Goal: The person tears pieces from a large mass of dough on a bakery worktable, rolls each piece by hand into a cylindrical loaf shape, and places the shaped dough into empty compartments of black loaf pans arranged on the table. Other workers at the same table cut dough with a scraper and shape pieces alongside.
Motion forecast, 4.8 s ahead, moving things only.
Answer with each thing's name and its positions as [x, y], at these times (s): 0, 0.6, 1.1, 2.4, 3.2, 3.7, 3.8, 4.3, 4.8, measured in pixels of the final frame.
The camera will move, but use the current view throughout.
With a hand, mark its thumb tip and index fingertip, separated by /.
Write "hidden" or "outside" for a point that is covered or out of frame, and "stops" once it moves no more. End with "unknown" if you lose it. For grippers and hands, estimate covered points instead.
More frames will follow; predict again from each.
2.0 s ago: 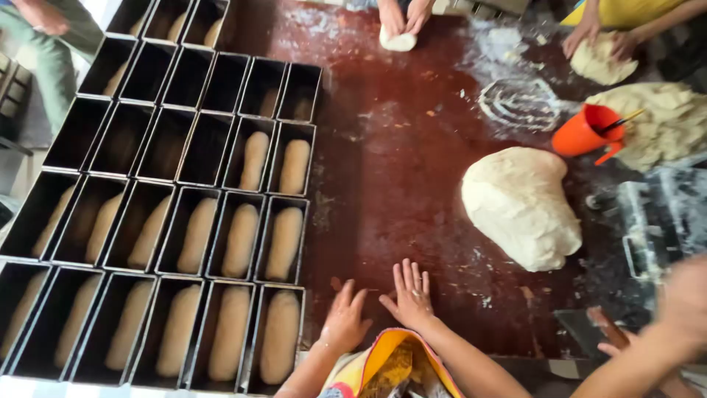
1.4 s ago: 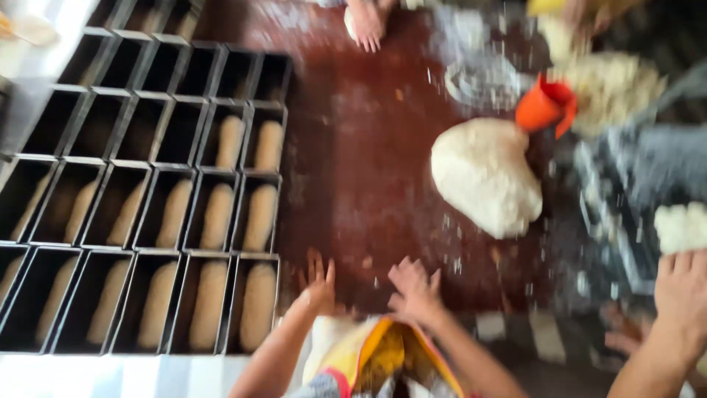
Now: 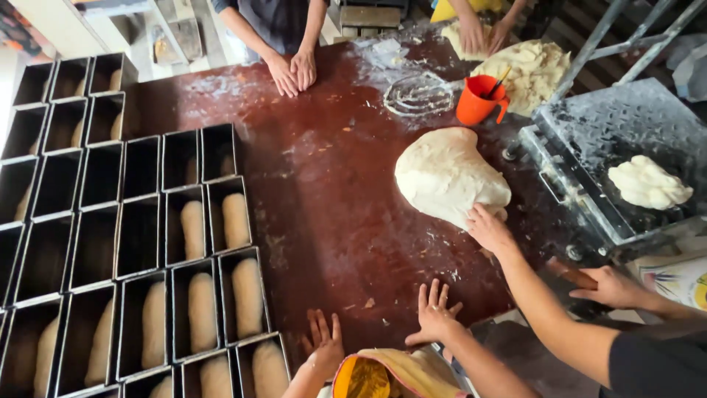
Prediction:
piece of pale dough: [650, 184] [650, 184] [650, 184] [308, 210] [382, 309] [372, 289] [374, 297] [360, 298] [360, 296]
left hand: [342, 348]/[332, 314] [338, 344]/[332, 312] [338, 351]/[334, 318] [315, 214]/[298, 207] [344, 297]/[352, 292] [330, 290]/[331, 282] [325, 294]/[327, 286] [356, 294]/[351, 272] [349, 281]/[338, 259]
right hand: [406, 344]/[424, 282] [405, 346]/[426, 283] [407, 350]/[427, 287] [398, 351]/[421, 289] [391, 302]/[381, 289] [416, 287]/[408, 280] [419, 291]/[413, 281] [363, 290]/[357, 274] [359, 284]/[354, 259]

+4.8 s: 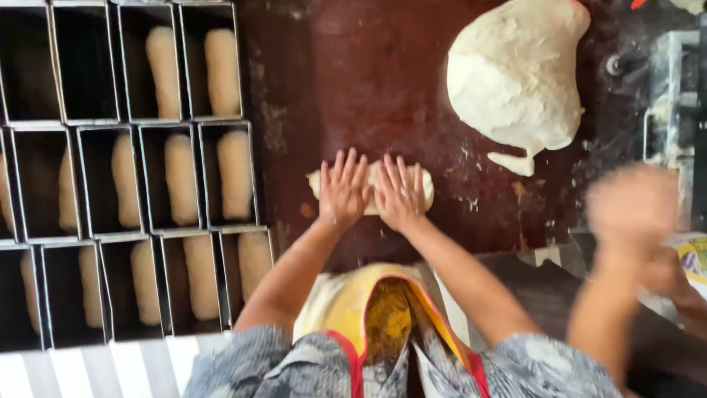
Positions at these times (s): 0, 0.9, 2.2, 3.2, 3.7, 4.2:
piece of pale dough: [370, 188] [378, 197] [376, 201] [382, 187] [382, 212] [387, 203]
left hand: [367, 180]/[361, 150] [319, 177]/[318, 175] [408, 192]/[401, 165] [390, 214]/[386, 184] [373, 239]/[378, 223] [384, 244]/[384, 207]
right hand: [376, 185]/[379, 156] [438, 200]/[437, 189] [351, 209]/[366, 166] [380, 235]/[391, 191] [388, 242]/[387, 220] [377, 251]/[390, 207]

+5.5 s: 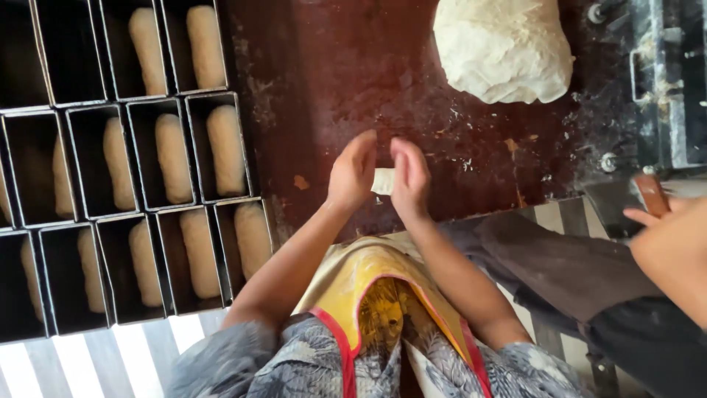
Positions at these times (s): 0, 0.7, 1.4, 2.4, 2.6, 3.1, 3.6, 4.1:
piece of pale dough: [382, 181] [368, 140] [362, 130] [370, 183] [362, 150] [368, 180] [357, 138] [367, 164]
left hand: [373, 152]/[373, 134] [358, 98]/[344, 76] [353, 106]/[332, 85] [361, 197]/[359, 169] [354, 139]/[339, 110] [371, 191]/[361, 164] [361, 123]/[341, 98] [336, 168]/[322, 158]
right hand: [399, 156]/[395, 143] [370, 93]/[380, 62] [365, 99]/[371, 71] [386, 185]/[378, 168] [363, 138]/[359, 108] [389, 185]/[379, 164] [377, 114]/[377, 88] [398, 154]/[399, 154]

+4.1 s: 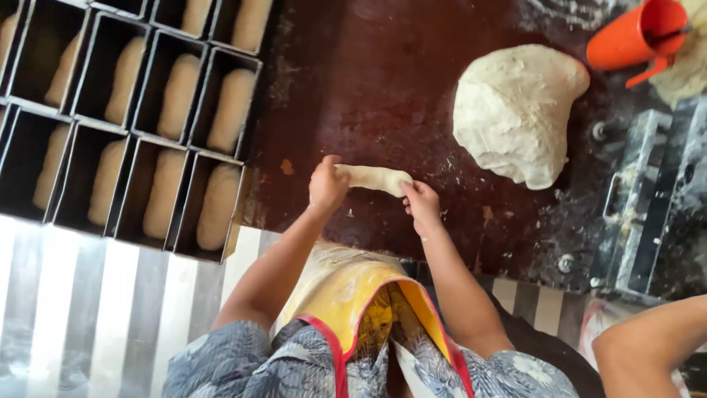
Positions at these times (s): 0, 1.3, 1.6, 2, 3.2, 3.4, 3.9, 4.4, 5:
piece of pale dough: [372, 178] [401, 179] [421, 176] [362, 120] outside stops
left hand: [346, 172]/[336, 156] [352, 196]/[338, 179] [374, 185]/[367, 175] [254, 164]/[249, 150] outside outside [291, 296]/[299, 294] [323, 330]/[326, 321] [326, 254]/[325, 226]
right hand: [405, 184]/[405, 184] [426, 175]/[426, 164] [445, 168]/[446, 165] [364, 92]/[365, 76] [358, 219]/[372, 207] [353, 219]/[367, 207] [326, 245]/[339, 232] [376, 326]/[379, 317] [387, 284]/[401, 272]

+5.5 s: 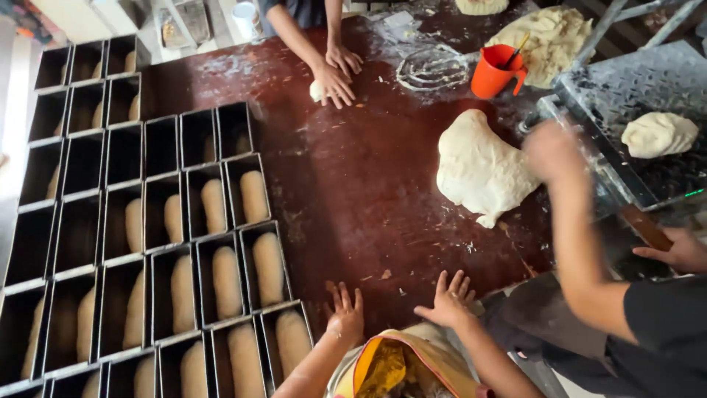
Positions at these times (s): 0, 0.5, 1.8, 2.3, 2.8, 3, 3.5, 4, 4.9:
piece of pale dough: [659, 134] [659, 134] [659, 134] [659, 134] [374, 223] [407, 260] [382, 276] [386, 260] [371, 220]
left hand: [358, 324]/[356, 290] [370, 314]/[357, 286] [364, 317]/[354, 288] [353, 259]/[344, 252] [376, 215]/[372, 210] [386, 246]/[386, 238] [337, 260]/[344, 260] [375, 245]/[368, 246] [352, 203]/[345, 201]
right hand: [416, 310]/[446, 269] [412, 310]/[444, 264] [411, 313]/[443, 267] [412, 312]/[448, 266] [422, 276]/[427, 263] [414, 260]/[415, 241] [412, 254]/[411, 241] [388, 243]/[389, 241] [379, 200]/[380, 196]

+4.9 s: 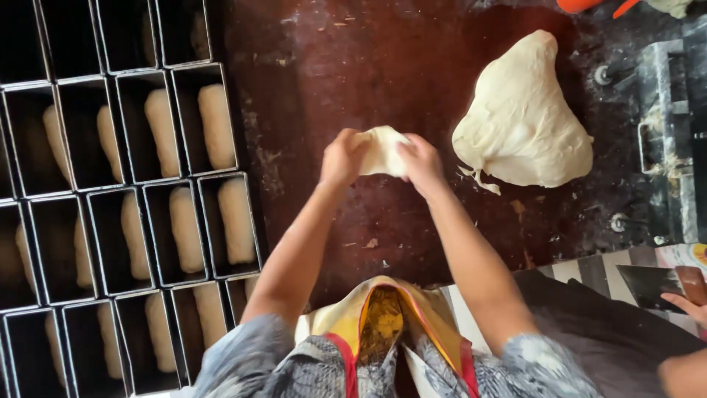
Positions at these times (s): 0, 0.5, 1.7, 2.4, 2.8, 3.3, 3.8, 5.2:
piece of pale dough: [381, 151] [370, 221] [373, 226] [376, 203] [384, 215] [397, 223] [398, 226] [394, 235]
left hand: [364, 145]/[355, 137] [364, 223]/[363, 201] [355, 246]/[359, 239] [375, 202]/[367, 174] [340, 221]/[327, 214] [323, 229]/[324, 227] [386, 225]/[380, 196] [391, 220]/[385, 192]
right hand: [399, 147]/[400, 139] [387, 226]/[387, 206] [386, 254]/[377, 243] [383, 205]/[390, 177] [422, 229]/[436, 224] [446, 242]/[443, 232] [425, 237]/[424, 231] [366, 247]/[385, 214]

